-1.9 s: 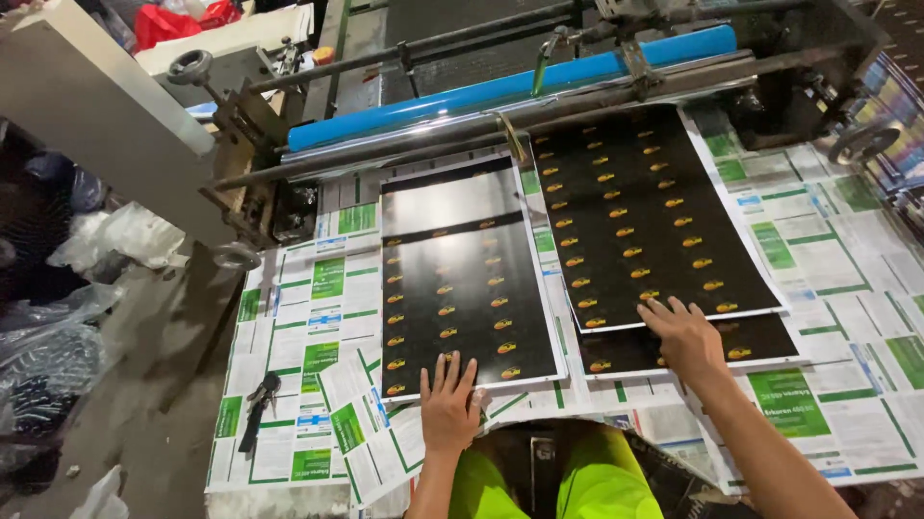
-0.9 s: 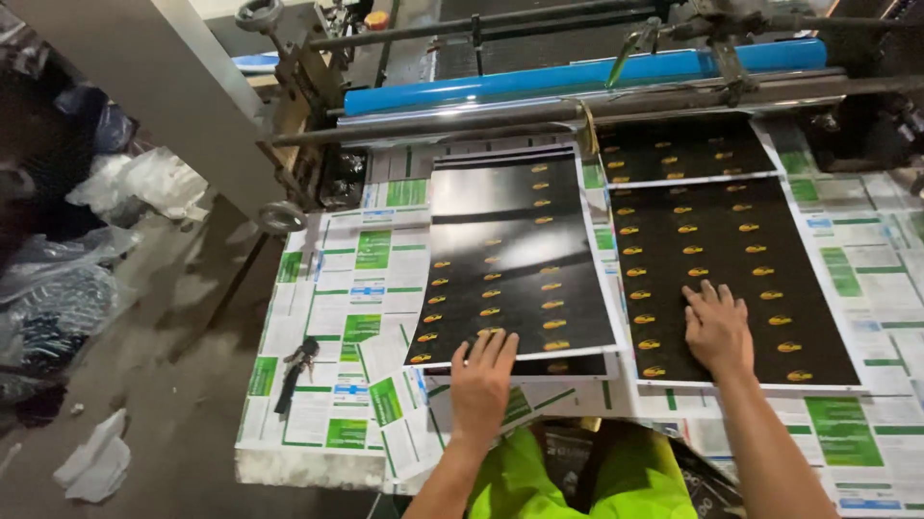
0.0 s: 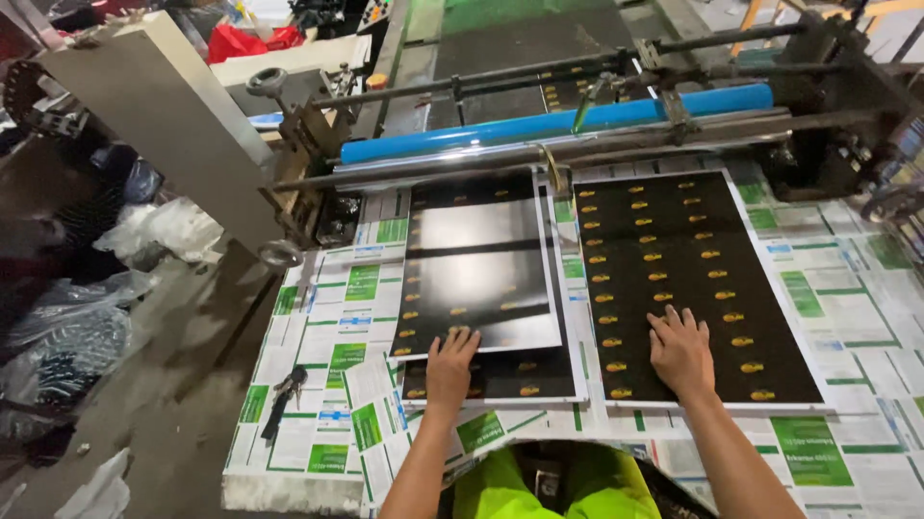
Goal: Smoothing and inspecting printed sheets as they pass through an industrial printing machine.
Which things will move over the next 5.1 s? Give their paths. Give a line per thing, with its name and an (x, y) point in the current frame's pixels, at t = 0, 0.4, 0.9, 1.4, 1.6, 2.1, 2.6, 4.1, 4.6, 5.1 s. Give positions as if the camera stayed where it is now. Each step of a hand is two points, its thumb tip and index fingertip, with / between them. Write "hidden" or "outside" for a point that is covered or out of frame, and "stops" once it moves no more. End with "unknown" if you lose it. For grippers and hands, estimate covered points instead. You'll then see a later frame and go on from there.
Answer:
black sheet with gold logos: (476, 262) (493, 237) (506, 81) stops
black sheet with gold logos: (679, 280) (679, 280) (679, 280) (689, 277) (681, 281) (671, 230) (599, 73) stops
black sheet with gold logos: (505, 376) (505, 376) (505, 376) (505, 376) (505, 376) (505, 376) (498, 279) (484, 201) stops
black sheet with gold logos: hidden hidden hidden hidden hidden (717, 305) (717, 305) (717, 305) (675, 282) (674, 238)
left hand: (465, 364)/(478, 334) (471, 314)/(482, 293) (516, 397)/(507, 362) (511, 393)/(505, 364) (509, 394)/(504, 365) (508, 395)/(503, 365) (496, 387)/(502, 364) (506, 363)/(501, 330) (504, 395)/(499, 366) (503, 395)/(500, 367)
right hand: (653, 328)/(649, 314) (670, 383)/(671, 363) (671, 415)/(668, 375) (706, 396)/(681, 371) (690, 413)/(672, 379) (674, 344)/(655, 316) (671, 331)/(658, 299) (673, 417)/(671, 377) (718, 387)/(703, 361) (677, 361)/(659, 334)

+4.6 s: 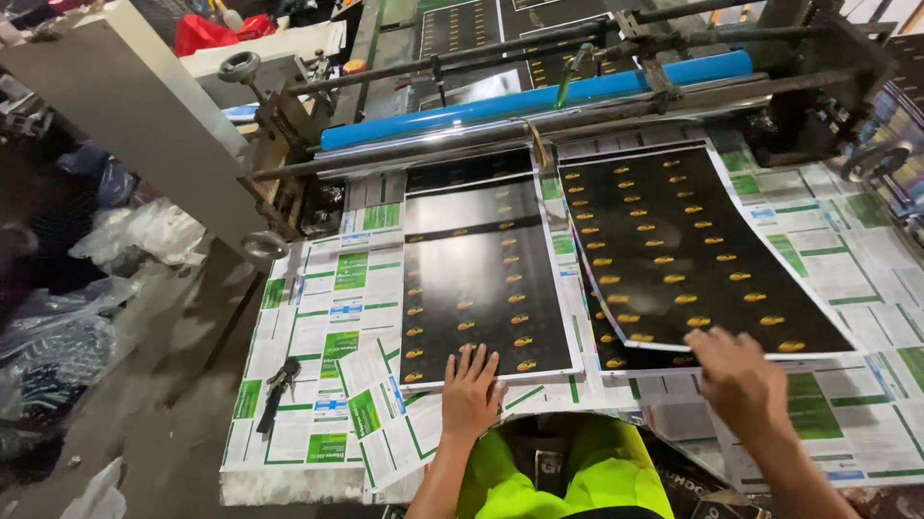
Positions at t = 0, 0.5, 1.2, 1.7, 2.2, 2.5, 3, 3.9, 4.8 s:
black sheet with gold logos: (676, 252) (667, 210) (640, 160) (640, 160) hidden hidden hidden hidden hidden
black sheet with gold logos: (479, 277) (479, 277) (479, 277) (482, 254) (474, 221) (473, 182) (473, 182) (473, 182) hidden
black sheet with gold logos: (642, 356) (642, 356) (642, 356) (642, 356) (642, 356) (642, 356) (676, 245) (654, 208) (630, 152)
left hand: (502, 383)/(495, 355) (501, 383)/(495, 356) (492, 386)/(496, 357) (491, 366)/(495, 338) (479, 314)/(488, 287) (491, 338)/(492, 310) (501, 381)/(495, 353) (501, 380)/(497, 353) (486, 384)/(492, 352)
right hand: (712, 358)/(696, 334) (670, 336)/(651, 311) (656, 327)/(640, 298) (669, 372)/(669, 343) (647, 388)/(658, 351) (664, 386)/(654, 350) (691, 347)/(671, 333) (658, 318)/(635, 286) (655, 328)/(651, 309)

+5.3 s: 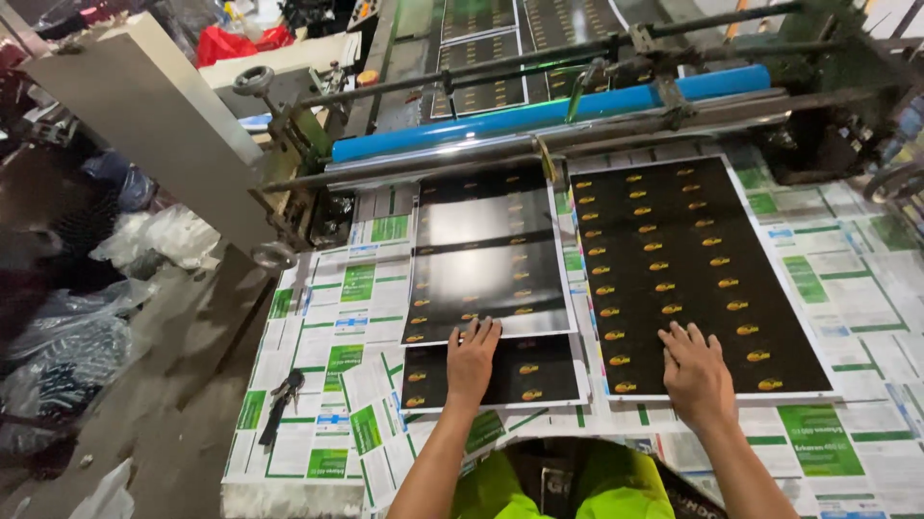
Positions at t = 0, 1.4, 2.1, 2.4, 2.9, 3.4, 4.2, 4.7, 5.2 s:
black sheet with gold logos: (485, 252) (480, 111) hidden hidden hidden hidden hidden hidden hidden
black sheet with gold logos: (681, 274) (684, 287) (661, 234) (639, 205) (639, 205) hidden hidden hidden hidden
black sheet with gold logos: (513, 372) (513, 372) (513, 372) (513, 372) (479, 298) (473, 253) (472, 185) hidden hidden
black sheet with gold logos: hidden hidden (680, 282) (680, 282) (680, 282) (680, 282) (680, 282) (689, 274) (665, 241)
left hand: (493, 345)/(495, 320) (511, 405)/(508, 380) (512, 408)/(505, 381) (500, 410)/(507, 380) (495, 402)/(500, 368) (485, 346)/(491, 324) (505, 405)/(501, 374) stops
right hand: (668, 351)/(664, 331) (712, 388)/(684, 371) (670, 336)/(642, 307) (663, 338)/(641, 307) (679, 383)/(670, 354) (678, 408)/(675, 381) (694, 402)/(678, 377) (706, 384)/(688, 377) (669, 355)/(656, 338)

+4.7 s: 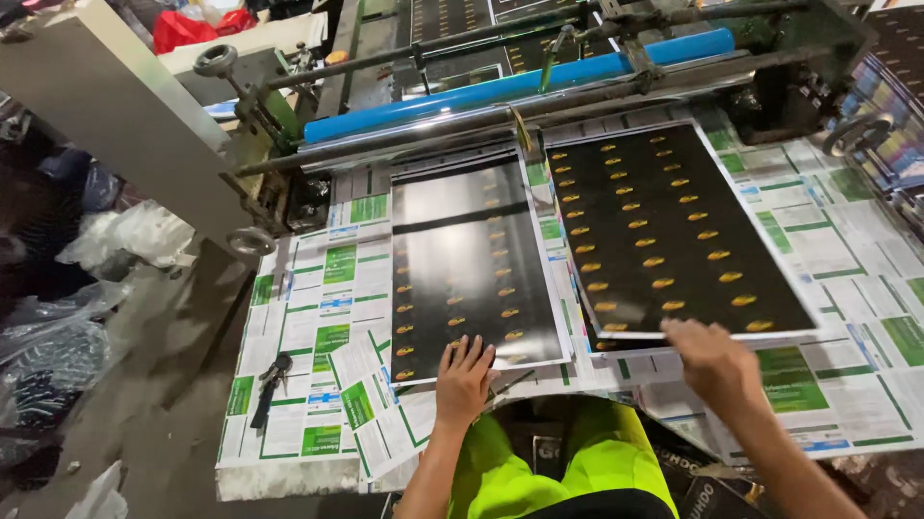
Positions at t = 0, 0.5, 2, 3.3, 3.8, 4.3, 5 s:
black sheet with gold logos: (664, 231) (641, 201) hidden hidden hidden hidden hidden
black sheet with gold logos: (468, 268) (468, 268) (472, 247) (452, 158) hidden hidden hidden
black sheet with gold logos: hidden (658, 236) (658, 236) (658, 236) (664, 233) (647, 197) (629, 154)
black sheet with gold logos: hidden hidden (474, 306) (474, 306) (474, 306) (474, 306) (470, 249)
left hand: (497, 369)/(490, 346) (494, 369)/(492, 344) (477, 344)/(481, 320) (497, 374)/(488, 345) (499, 371)/(489, 342) (497, 371)/(488, 341) (486, 357)/(490, 339)
right hand: (683, 333)/(667, 328) (649, 310)/(636, 295) (652, 278)/(644, 268) (663, 356)/(657, 333) (682, 334)/(669, 318) (663, 320)/(639, 286) (659, 274)/(650, 255)

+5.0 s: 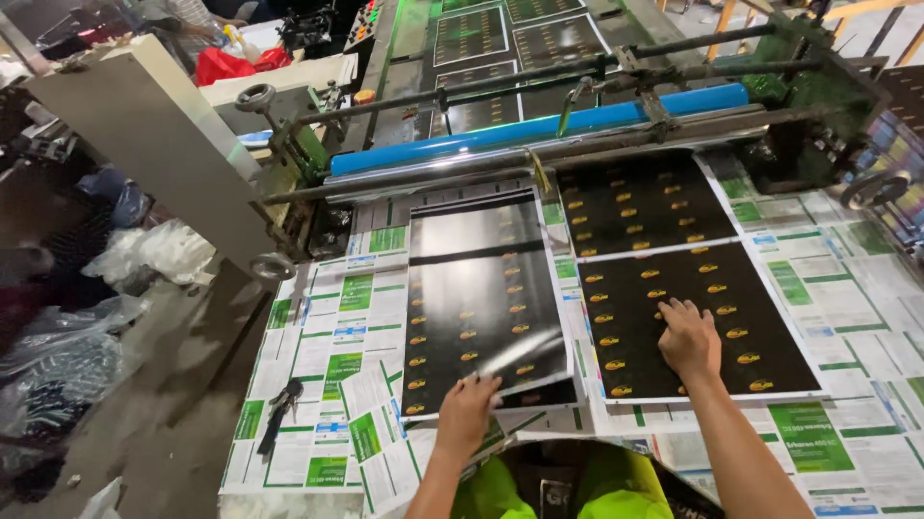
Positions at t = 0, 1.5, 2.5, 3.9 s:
black sheet with gold logos: (482, 296) (469, 227) hidden hidden
black sheet with gold logos: (693, 317) (693, 317) (639, 237) hidden
black sheet with gold logos: (534, 396) (534, 396) (534, 396) (479, 289)
left hand: (492, 398)/(497, 379) (497, 372)/(492, 344) (492, 404)/(492, 385) (485, 397)/(491, 371)
right hand: (672, 322)/(663, 301) (646, 364)/(648, 342) (665, 353)/(646, 333) (650, 346)/(646, 327)

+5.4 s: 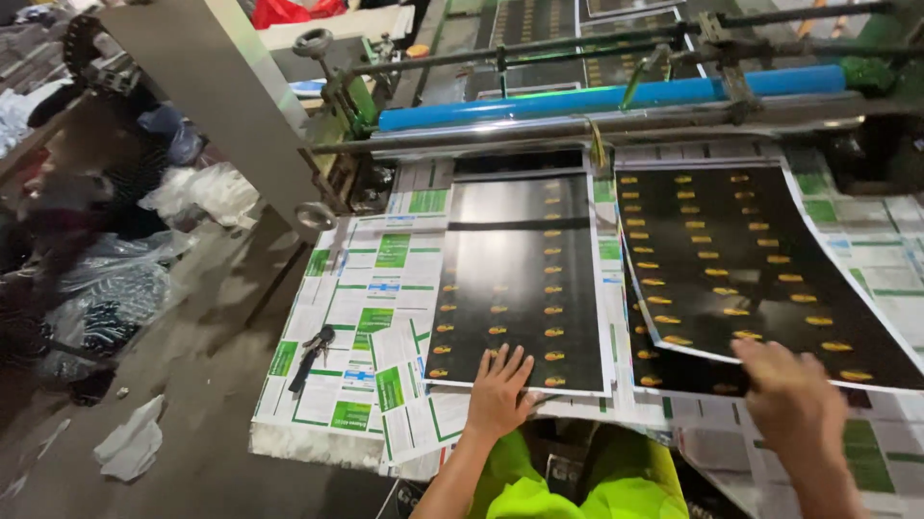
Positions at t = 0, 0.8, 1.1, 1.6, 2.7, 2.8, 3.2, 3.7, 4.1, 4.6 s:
black sheet with gold logos: (736, 267) (724, 217) (703, 178) (703, 178) hidden hidden hidden hidden hidden hidden
black sheet with gold logos: (517, 277) (517, 277) (517, 277) (524, 273) (524, 177) (524, 177) (524, 177) hidden hidden hidden
black sheet with gold logos: (686, 372) (686, 372) (686, 372) (686, 372) (686, 372) (686, 372) (725, 266) (714, 240) (699, 210) (691, 180)
black sheet with gold logos: hidden hidden hidden hidden (528, 288) (528, 288) (528, 288) (528, 288) (528, 288) (542, 260)
left hand: (538, 394)/(530, 359) (531, 394)/(529, 357) (529, 393)/(527, 359) (523, 379)/(529, 349) (525, 345)/(524, 312) (530, 373)/(524, 339) (524, 373)/(525, 350) (519, 373)/(527, 349) (518, 374)/(526, 350) (523, 354)/(521, 346)
right hand: (763, 375)/(742, 343) (702, 330)/(683, 299) (699, 320)/(692, 288) (706, 316)/(700, 301) (684, 367)/(685, 345) (672, 408)/(688, 360) (735, 363)/(730, 361) (693, 361)/(679, 331) (684, 320)/(670, 285) (693, 321)/(677, 296)

